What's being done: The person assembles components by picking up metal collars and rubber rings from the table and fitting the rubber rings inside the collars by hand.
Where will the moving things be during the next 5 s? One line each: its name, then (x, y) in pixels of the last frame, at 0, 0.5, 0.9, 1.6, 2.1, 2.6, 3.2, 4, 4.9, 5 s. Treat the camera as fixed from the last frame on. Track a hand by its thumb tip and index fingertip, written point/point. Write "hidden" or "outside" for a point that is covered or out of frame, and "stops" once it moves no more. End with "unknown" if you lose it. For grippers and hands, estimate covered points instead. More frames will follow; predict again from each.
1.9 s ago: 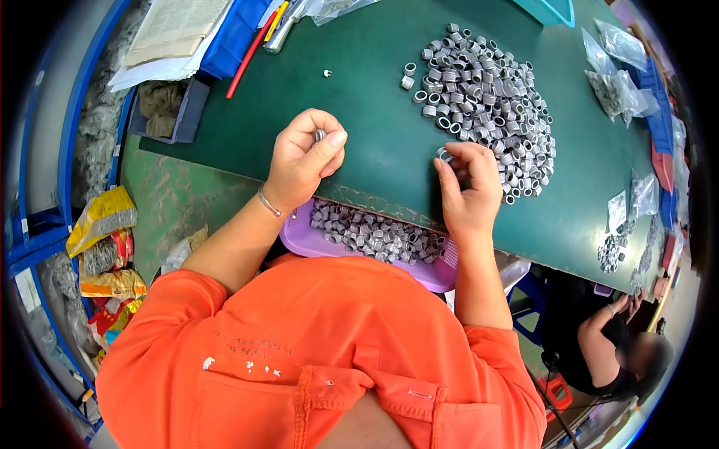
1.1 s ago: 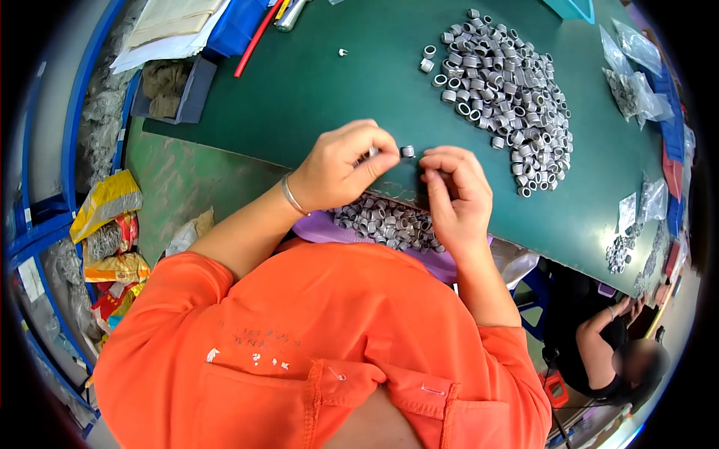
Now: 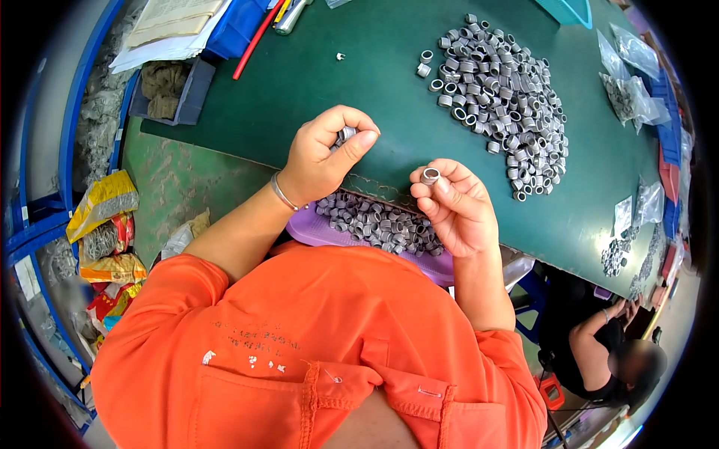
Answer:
handful of grey metal collars: (345, 136) (343, 137) (348, 139) (352, 139) (378, 179) (352, 145) (519, 114) outside hidden hidden
grey metal collar: hidden hidden hidden (471, 137) (404, 70) stops
grey metal collar: hidden hidden hidden hidden hidden (488, 189) (488, 189) (425, 166) (435, 170) (435, 179)
left hand: (371, 136)/(370, 135) (368, 135)/(369, 134) (372, 136)/(373, 135) (376, 136)/(378, 135) (381, 140)/(403, 157) (352, 109)/(365, 126) (469, 205)/(476, 192) (421, 157)/(438, 136) (429, 169)/(430, 167) (427, 172)/(429, 178)
right hand: (441, 180)/(432, 166) (420, 77)/(423, 55) (403, 157)/(404, 129) (477, 143)/(482, 133) (460, 154)/(468, 139) (393, 151)/(405, 111) (544, 93)/(530, 79) outside (440, 194)/(455, 165) (429, 198)/(444, 172)

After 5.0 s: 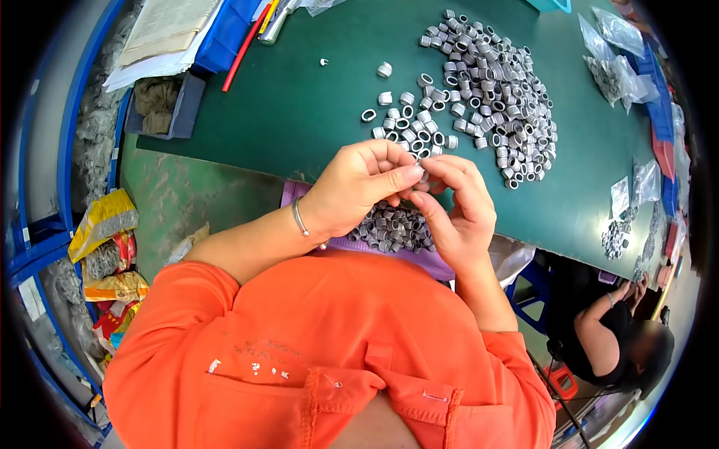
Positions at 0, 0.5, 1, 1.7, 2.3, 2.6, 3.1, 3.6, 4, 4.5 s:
grey metal collar: (421, 172) (420, 200) (411, 214) (429, 199) (414, 213) (409, 199) (402, 176) (402, 181) (375, 166) (340, 129)
grey metal collar: hidden (436, 153) (436, 153) (436, 153) (436, 153) (436, 151) (424, 155) (422, 186) (430, 191) (434, 204)
left hand: (413, 165)/(416, 172) (406, 185)/(414, 197) (407, 218)/(408, 205) (411, 208)/(413, 192) (402, 213)/(406, 203) (395, 216)/(400, 209) (396, 182)/(404, 164) (395, 193)/(402, 172) (374, 170)/(380, 156) (341, 138)/(343, 122)
right hand: (418, 191)/(430, 164) (411, 208)/(428, 190) (437, 210)/(436, 201) (433, 209)/(431, 189) (426, 213)/(428, 210) (440, 164)/(447, 155) (430, 170)/(432, 152) (418, 197)/(434, 170) (427, 201)/(442, 169) (440, 209)/(431, 192)

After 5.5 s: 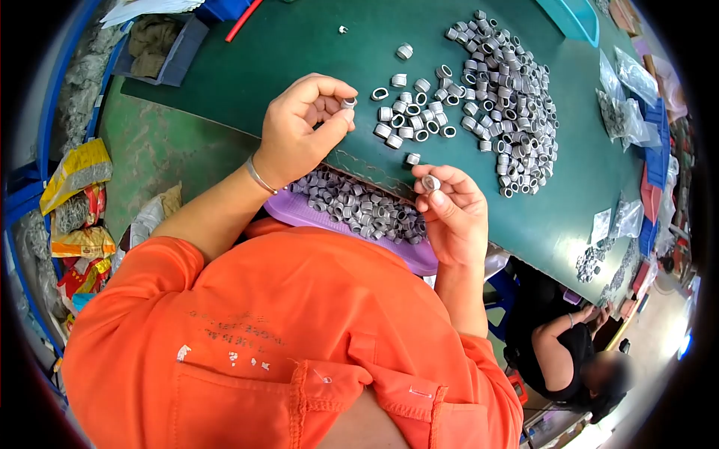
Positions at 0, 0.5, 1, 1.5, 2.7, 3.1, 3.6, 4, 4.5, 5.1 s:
grey metal collar: (412, 159) (412, 159) (428, 176) hidden hidden hidden hidden hidden hidden hidden
grey metal collar: (421, 136) (421, 136) (421, 136) (426, 145) (432, 148) (402, 198) hidden hidden hidden hidden
grey metal collar: (448, 131) (448, 131) (448, 131) (448, 131) (448, 131) (448, 131) (446, 149) (443, 164) (401, 195) hidden
grey metal collar: hidden hidden hidden hidden (420, 133) (420, 133) (420, 133) (420, 133) (420, 133) (444, 152)
right hand: (436, 194)/(435, 169) (413, 170)/(420, 157) (424, 188)/(434, 169) (424, 152)/(433, 138) (432, 155)/(440, 141) (437, 184)/(426, 182) (447, 157)/(456, 140) (442, 177)/(460, 157) (422, 193)/(420, 181) (449, 158)/(443, 135)

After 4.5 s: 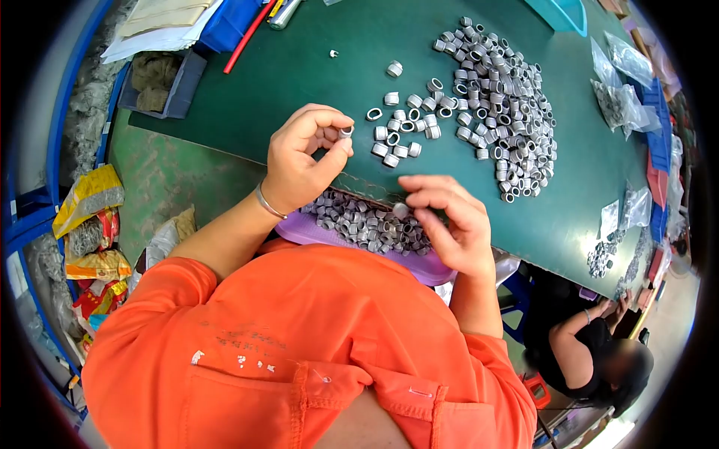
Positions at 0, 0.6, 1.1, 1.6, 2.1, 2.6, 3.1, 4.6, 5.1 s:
grey metal collar: (415, 149) (438, 166) hidden hidden hidden hidden hidden hidden hidden
grey metal collar: (400, 152) (400, 152) (400, 152) (413, 163) (426, 172) hidden hidden hidden hidden
grey metal collar: hidden hidden hidden (391, 145) (391, 145) (392, 145) (400, 158) hidden hidden
grey metal collar: (391, 161) (391, 161) (391, 161) (391, 161) (391, 161) (391, 161) (391, 161) (373, 166) (398, 176)
right hand: (421, 207)/(417, 196) (444, 171)/(437, 148) (420, 184)/(417, 180) (408, 170)/(424, 159) (425, 183)/(425, 163) (409, 162)/(396, 140) (396, 171)/(432, 133) (388, 186)/(382, 172) (395, 185)/(395, 155)

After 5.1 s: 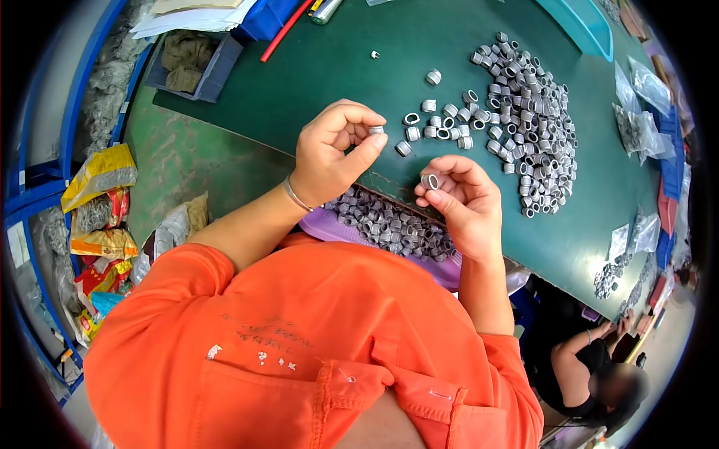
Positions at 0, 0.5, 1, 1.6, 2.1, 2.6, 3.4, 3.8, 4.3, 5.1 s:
grey metal collar: (430, 182) (407, 205) hidden hidden hidden hidden hidden hidden hidden hidden
grey metal collar: (403, 148) (403, 148) (423, 161) (445, 189) hidden hidden hidden hidden hidden hidden
grey metal collar: hidden hidden hidden hidden hidden (449, 160) (450, 166) (469, 178) (416, 217) hidden
grey metal collar: hidden hidden hidden hidden hidden (445, 164) (445, 164) (445, 164) (445, 164) (446, 203)
right hand: (429, 191)/(431, 161) (420, 203)/(413, 186) (426, 168)/(426, 145) (452, 181)/(438, 173) (421, 153)/(414, 134) (466, 172)/(470, 150) (455, 173)/(455, 160) (465, 191)/(471, 165) (433, 216)/(438, 210) (442, 209)/(452, 182)

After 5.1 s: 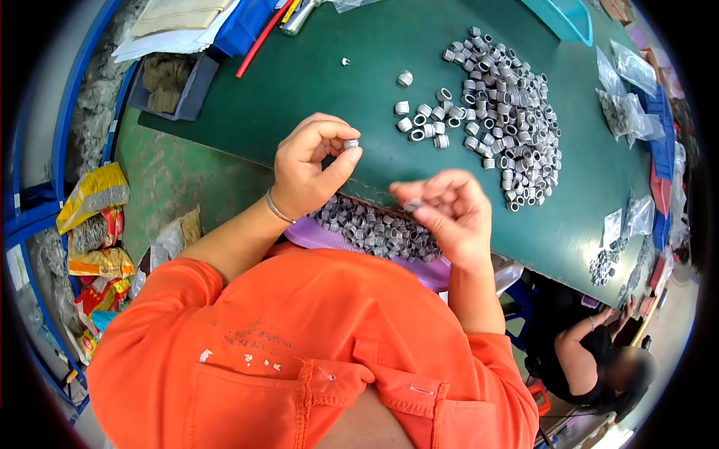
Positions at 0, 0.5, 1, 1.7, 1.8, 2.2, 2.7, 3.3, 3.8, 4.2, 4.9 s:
grey metal collar: (440, 141) (439, 156) (446, 171) hidden hidden hidden hidden hidden hidden hidden hidden
cluster of grey metal collars: (419, 125) (419, 125) (419, 125) (403, 153) (405, 164) (411, 166) stops
grey metal collar: hidden hidden hidden hidden hidden (436, 178) (447, 194) hidden hidden hidden hidden
grey metal collar: hidden hidden hidden hidden hidden (451, 134) (451, 134) (448, 144) (455, 173) (452, 184) (448, 153)
right hand: (419, 210)/(426, 183) (434, 165)/(442, 147) (457, 172)/(450, 156) (405, 171)/(399, 145) (415, 182)/(408, 157) (433, 188)/(438, 170) (450, 200)/(453, 182) (447, 152)/(456, 139) (454, 186)/(479, 150) (448, 197)/(467, 172) (448, 161)/(450, 141)

